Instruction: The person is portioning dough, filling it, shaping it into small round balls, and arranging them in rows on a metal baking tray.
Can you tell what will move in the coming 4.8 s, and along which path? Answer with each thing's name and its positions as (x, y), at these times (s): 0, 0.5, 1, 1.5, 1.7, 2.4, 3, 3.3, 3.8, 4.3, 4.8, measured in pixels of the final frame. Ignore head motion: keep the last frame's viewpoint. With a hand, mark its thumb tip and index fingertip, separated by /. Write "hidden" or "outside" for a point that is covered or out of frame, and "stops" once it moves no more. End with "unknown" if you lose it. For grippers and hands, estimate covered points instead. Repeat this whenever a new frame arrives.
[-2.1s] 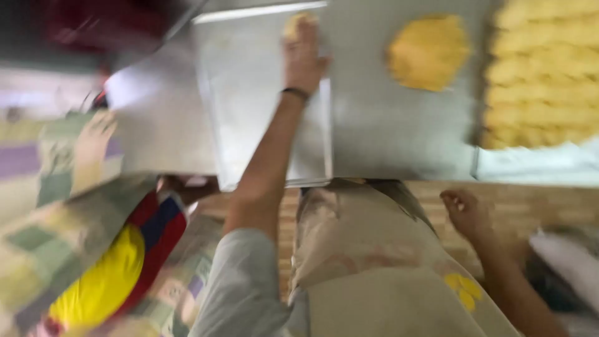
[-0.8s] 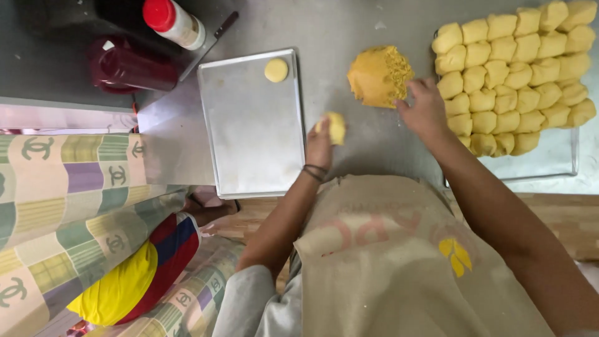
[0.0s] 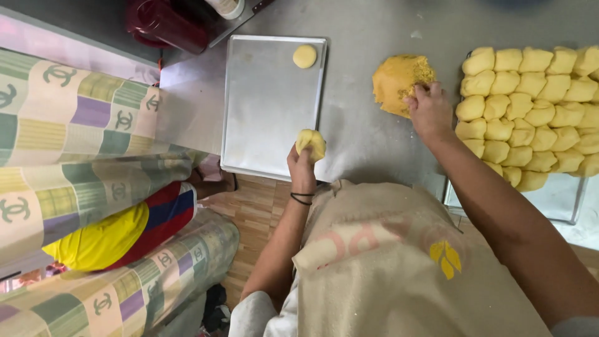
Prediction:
yellow dough ball: (311, 144) (331, 170) (364, 127) (343, 145) (341, 142) (398, 135) (370, 152) (382, 159) (390, 170) (395, 168) (395, 158)
pinch of orange-yellow filling: hidden (435, 100) (366, 131) (344, 149) hidden hidden hidden hidden hidden hidden hidden
left hand: (311, 146)/(309, 138) (333, 162)/(333, 160) (358, 115)/(368, 108) (344, 149)/(352, 126) (344, 145)/(352, 120) (393, 142)/(403, 119) (371, 131)/(379, 125) (381, 168)/(394, 151) (386, 171)/(403, 160) (389, 156)/(412, 156) (388, 167)/(411, 128)
right hand: (407, 99)/(419, 89) (430, 113)/(433, 94) (365, 140)/(367, 125) (356, 142)/(357, 131) (349, 142)/(358, 124) (401, 145)/(408, 128) (360, 183)/(376, 150) (382, 159)/(395, 148) (396, 165)/(405, 162) (402, 164)/(400, 159) (406, 166)/(404, 155)

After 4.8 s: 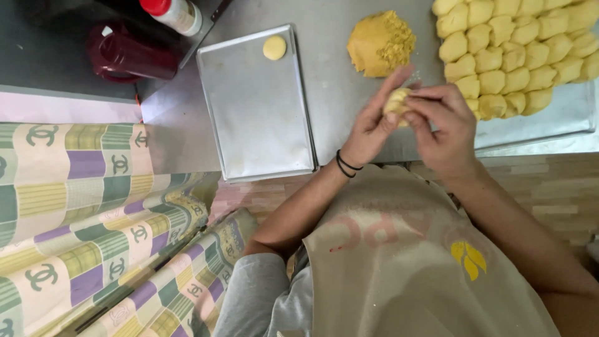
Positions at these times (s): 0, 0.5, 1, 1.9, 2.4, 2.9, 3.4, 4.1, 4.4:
yellow dough ball: (398, 106) (399, 130) (355, 128) (249, 49) (245, 53) stops
yellow dough ball: (537, 101) (537, 101) hidden hidden (539, 97) (455, 102) (313, 122) (312, 134) (321, 151)
left hand: (395, 114)/(405, 69) (322, 163)/(320, 149) (266, 172)/(264, 161) (261, 67)/(244, 49) (382, 152)/(382, 132) (445, 104)/(439, 78) (322, 119)/(321, 115) (316, 136)/(308, 129) (316, 146)/(315, 144)
right hand: (412, 108)/(407, 98) (416, 94)/(417, 83) (358, 128)/(365, 114) (453, 172)/(458, 174) (513, 95)/(535, 98) (451, 110)/(473, 72) (400, 38)/(415, 31) (404, 45)/(410, 34) (416, 40)/(418, 30)

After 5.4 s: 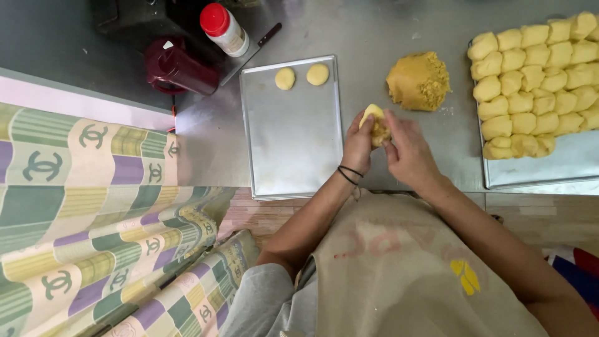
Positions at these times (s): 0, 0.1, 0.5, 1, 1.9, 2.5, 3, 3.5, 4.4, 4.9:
yellow dough ball: (374, 124) (375, 131) (394, 131) (422, 118) (445, 119) (426, 124) (426, 160) (259, 81) stops
pinch of orange-yellow filling: (379, 132) (375, 134) (399, 139) hidden hidden hidden hidden hidden hidden hidden
left hand: (373, 114)/(371, 108) (376, 121)/(372, 112) (400, 132)/(399, 112) (453, 123)/(457, 103) (499, 126)/(507, 111) (466, 129)/(446, 81) (398, 171)/(390, 158) (344, 174)/(346, 157) (283, 110)/(264, 91) (295, 119)/(282, 99)
right hand: (384, 141)/(387, 110) (384, 144)/(383, 116) (412, 133)/(412, 123) (478, 136)/(478, 123) (501, 117)/(503, 109) (469, 130)/(462, 122) (428, 157)/(427, 155) (445, 133)/(450, 138) (335, 176)/(336, 180) (536, 172)/(539, 170)

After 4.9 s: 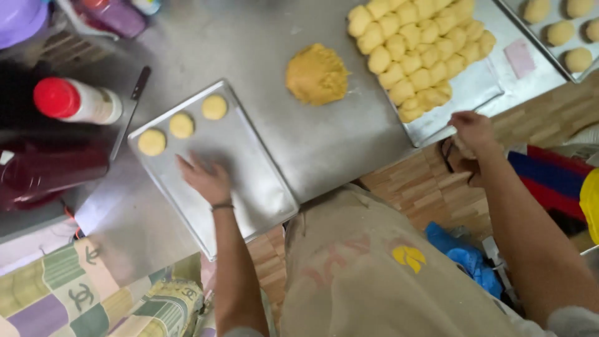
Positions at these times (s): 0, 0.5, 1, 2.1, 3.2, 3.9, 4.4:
yellow dough ball: (443, 92) (455, 92) (372, 109) (309, 211) (326, 158) (378, 162) (433, 155)
pinch of orange-yellow filling: hidden hidden hidden (330, 51) (328, 157) hidden hidden
left hand: (214, 165)/(189, 152) (366, 151)/(363, 132) (379, 100)/(382, 103) (310, 208)/(298, 208) (321, 145)/(321, 131) (371, 160)/(359, 133) (412, 144)/(404, 127)
right hand: (450, 120)/(451, 117) (459, 79)/(472, 76) (364, 110)/(376, 82) (330, 55)/(331, 49) (346, 138)/(344, 130) (378, 154)/(382, 130) (420, 139)/(420, 132)

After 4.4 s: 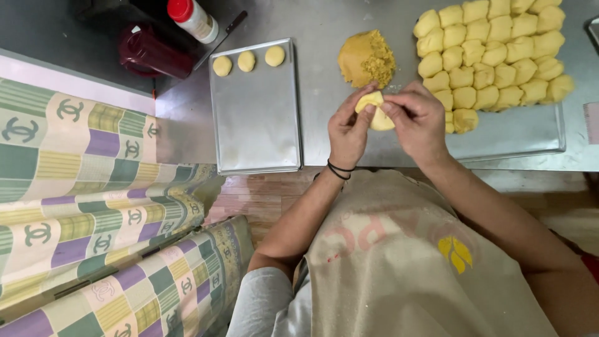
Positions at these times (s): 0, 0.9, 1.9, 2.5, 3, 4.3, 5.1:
yellow dough ball: (376, 110) (370, 115) (378, 145) (268, 77) (282, 87) (280, 83) (280, 83)
yellow dough ball: (465, 120) (465, 120) (465, 120) (465, 120) (465, 120) (320, 125) (289, 128)
left hand: (373, 105)/(371, 86) (371, 115)/(383, 97) (304, 164)/(299, 149) (262, 131)/(260, 123) (305, 102)/(293, 79) (315, 111)/(319, 112) (289, 120)/(285, 116)
right hand: (381, 103)/(383, 96) (372, 105)/(388, 89) (383, 119)/(389, 104) (272, 83)/(269, 76) (364, 179)/(359, 171) (378, 81)/(387, 64) (372, 74)/(383, 57)

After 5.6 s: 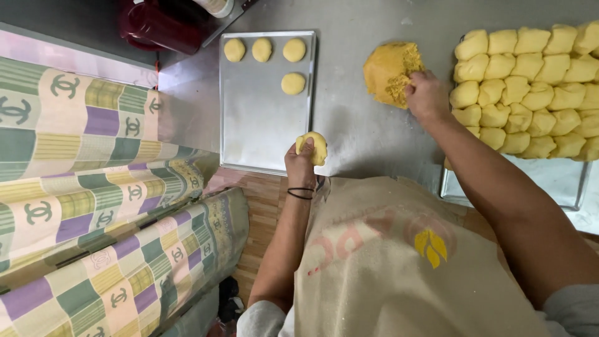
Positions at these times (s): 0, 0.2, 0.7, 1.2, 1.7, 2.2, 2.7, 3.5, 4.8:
yellow dough ball: (312, 148) (316, 136) (344, 118) (325, 137) (342, 155) (382, 175) (370, 176) (382, 166) (259, 76)
pinch of orange-yellow filling: (410, 82) (416, 89) (343, 121) (320, 142) hidden hidden hidden hidden hidden
left hand: (310, 139)/(310, 138) (310, 131)/(311, 128) (341, 108)/(345, 99) (323, 142)/(329, 119) (335, 153)/(342, 139) (382, 177)/(395, 161) (375, 179)/(390, 165) (317, 172)/(315, 161) (282, 99)/(271, 79)
right hand: (407, 86)/(411, 78) (413, 97)/(412, 81) (344, 131)/(342, 114) (320, 151)/(320, 132) (344, 156)/(360, 137) (382, 174)/(402, 147) (379, 168)/(398, 158) (404, 136)/(409, 132) (394, 192)/(396, 186)

